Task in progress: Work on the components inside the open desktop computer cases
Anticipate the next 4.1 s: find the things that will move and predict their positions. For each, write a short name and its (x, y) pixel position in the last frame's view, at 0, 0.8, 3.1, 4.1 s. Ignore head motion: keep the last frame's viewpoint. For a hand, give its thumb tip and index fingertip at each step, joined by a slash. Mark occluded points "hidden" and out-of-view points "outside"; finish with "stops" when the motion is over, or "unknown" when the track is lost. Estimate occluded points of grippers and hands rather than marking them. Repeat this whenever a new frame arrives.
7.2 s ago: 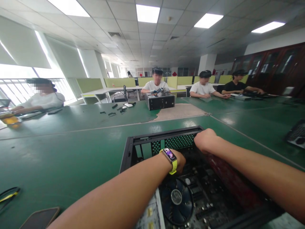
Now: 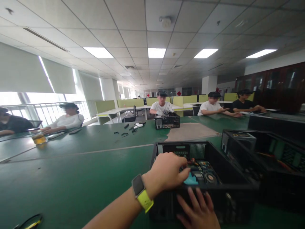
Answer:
black computer case with dark fan and red card: (267, 162) (283, 170) (220, 220) (220, 220)
black computer case with teal fan: (200, 178) (175, 124) stops
left hand: (190, 171)/(184, 171) (167, 218)/(166, 226) unknown
right hand: (182, 206)/(173, 185) (290, 169)/(289, 168) (216, 209)/(206, 199) (217, 204)/(208, 190)

